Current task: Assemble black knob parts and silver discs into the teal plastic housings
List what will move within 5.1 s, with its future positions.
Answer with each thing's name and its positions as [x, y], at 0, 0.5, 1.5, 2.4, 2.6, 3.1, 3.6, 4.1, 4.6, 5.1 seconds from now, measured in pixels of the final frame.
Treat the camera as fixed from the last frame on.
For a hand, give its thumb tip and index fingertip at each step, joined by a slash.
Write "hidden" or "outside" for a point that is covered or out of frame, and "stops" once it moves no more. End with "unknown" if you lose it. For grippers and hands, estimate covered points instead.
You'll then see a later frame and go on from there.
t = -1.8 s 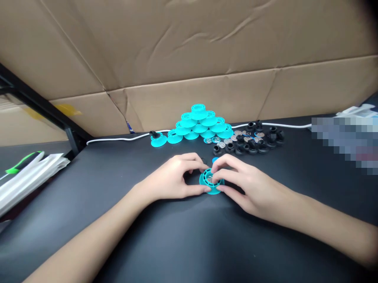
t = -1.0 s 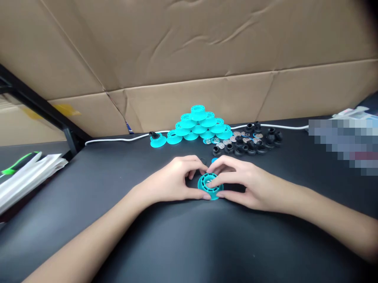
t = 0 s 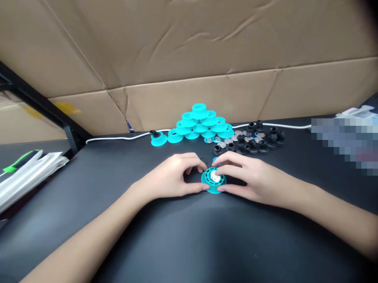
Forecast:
teal plastic housing: [214, 180] [213, 179] [216, 179] [214, 178] [214, 176] [214, 174] [210, 175] [212, 170] [212, 179] [212, 176]
perforated silver disc: [216, 177] [214, 176] [218, 177] [214, 174] [216, 172] [215, 170] [211, 171] [211, 168] [212, 175] [212, 172]
left hand: [208, 188]/[207, 174] [209, 188]/[207, 174] [212, 190]/[210, 171] [209, 192]/[203, 177] [209, 188]/[203, 178] [210, 184]/[201, 180] [211, 186]/[211, 172] [210, 182]/[214, 162] [211, 189]/[213, 175] [212, 188]/[214, 169]
right hand: [223, 189]/[215, 180] [221, 186]/[212, 181] [219, 189]/[212, 168] [231, 174]/[213, 176] [227, 179]/[212, 174] [222, 184]/[209, 174] [221, 183]/[206, 176] [225, 179]/[210, 174] [221, 186]/[207, 179] [224, 183]/[213, 179]

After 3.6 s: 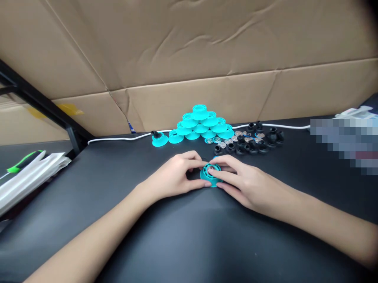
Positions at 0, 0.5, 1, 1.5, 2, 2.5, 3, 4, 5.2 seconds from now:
teal plastic housing: [211, 175] [212, 170] [213, 179] [213, 176] [214, 174] [211, 182] [212, 180] [214, 167] [206, 185]
perforated silver disc: [211, 171] [212, 168] [213, 175] [212, 172] [212, 176] [212, 180] [211, 180] [211, 182] [223, 177]
left hand: [212, 185]/[211, 172] [211, 182]/[214, 162] [212, 188]/[213, 175] [212, 187]/[215, 169] [211, 189]/[214, 166] [207, 171]/[205, 172] [208, 173]/[208, 170] [206, 160]/[201, 167] [205, 198]/[212, 166]
right hand: [221, 183]/[207, 176] [225, 179]/[210, 174] [221, 185]/[208, 179] [224, 183]/[213, 179] [222, 183]/[221, 181] [221, 193]/[211, 181] [223, 186]/[214, 186] [224, 163]/[218, 157] [227, 181]/[217, 173]

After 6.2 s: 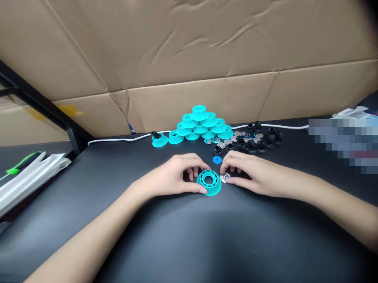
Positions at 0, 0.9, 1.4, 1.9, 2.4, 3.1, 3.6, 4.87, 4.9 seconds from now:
perforated silver disc: [225, 178] [212, 178] [214, 179] stops
small blue disc: [217, 160] [217, 160] [217, 160] [217, 160] [217, 160] [217, 160] [216, 160] [226, 171] [227, 171]
left hand: [208, 194]/[212, 174] [210, 196]/[213, 176] [212, 197]/[215, 177] [213, 197]/[215, 177] [214, 198]/[215, 178] [213, 197]/[214, 178] [203, 171]/[206, 163] [209, 196]/[218, 177] [209, 196]/[218, 177]
right hand: [226, 181]/[223, 177] [224, 179]/[212, 180] [224, 180]/[218, 185] [224, 181]/[219, 185] [224, 181]/[219, 186] [225, 191]/[216, 188] [229, 169]/[217, 165] [227, 176]/[224, 171] [227, 176]/[225, 171]

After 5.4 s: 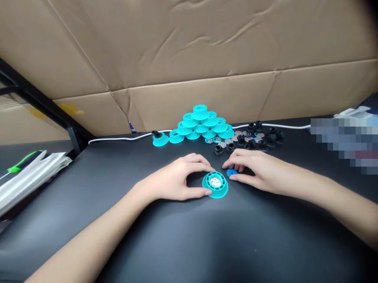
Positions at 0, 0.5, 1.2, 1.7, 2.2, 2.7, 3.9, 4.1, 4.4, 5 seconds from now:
small blue disc: [232, 172] [232, 171] [234, 174] [221, 163] [218, 169] [214, 176] [214, 179] stops
black rubber ring: hidden hidden hidden hidden hidden hidden [201, 164] [204, 163] [211, 167] [214, 179]
left hand: [210, 195]/[219, 177] [210, 194]/[218, 176] [209, 194]/[218, 176] [209, 191]/[217, 173] [209, 189]/[215, 171] [208, 188]/[215, 170] [200, 170]/[202, 170] [204, 165]/[201, 162] [215, 171]/[207, 165] [214, 198]/[217, 175]
right hand: [231, 177]/[224, 171] [233, 176]/[228, 171] [236, 177]/[234, 174] [227, 169]/[220, 167] [228, 171]/[218, 172] [228, 178]/[214, 179] [232, 176]/[211, 178] [228, 170]/[213, 166] [225, 173]/[213, 174] [227, 181]/[215, 184]

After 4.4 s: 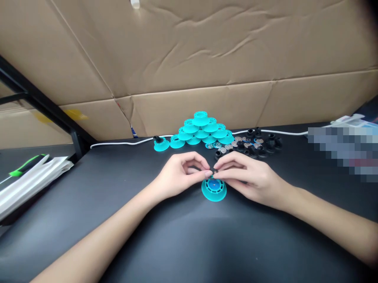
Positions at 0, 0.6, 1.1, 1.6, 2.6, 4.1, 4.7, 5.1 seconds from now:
black rubber ring: [212, 173] [215, 185] [214, 184] [215, 183] [217, 179] hidden [213, 179] [215, 179]
left hand: [216, 176]/[208, 171] [215, 203]/[218, 181] [214, 203]/[219, 180] [212, 201]/[218, 181] [210, 190]/[217, 178] [210, 193]/[217, 176] stops
right hand: [226, 178]/[213, 179] [227, 187]/[216, 190] [226, 189]/[215, 192] [225, 193]/[213, 195] [231, 188]/[215, 187] [222, 192]/[209, 186] [226, 188]/[213, 183] [226, 189]/[214, 180]

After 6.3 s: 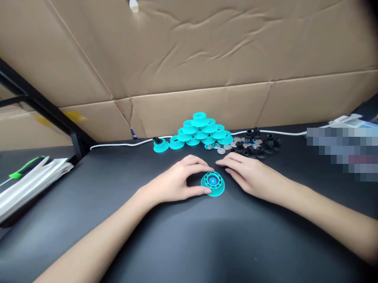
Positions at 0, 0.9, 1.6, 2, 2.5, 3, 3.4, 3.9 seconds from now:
black knob part: [220, 161] [218, 174] [216, 180] [215, 179] [217, 178] [219, 178] stops
right hand: [230, 169]/[216, 165] [224, 177]/[215, 169] [225, 185]/[206, 176] [225, 185]/[208, 175] [222, 188]/[207, 173] [220, 189]/[211, 173] [218, 188]/[214, 174] [217, 187]/[214, 176]

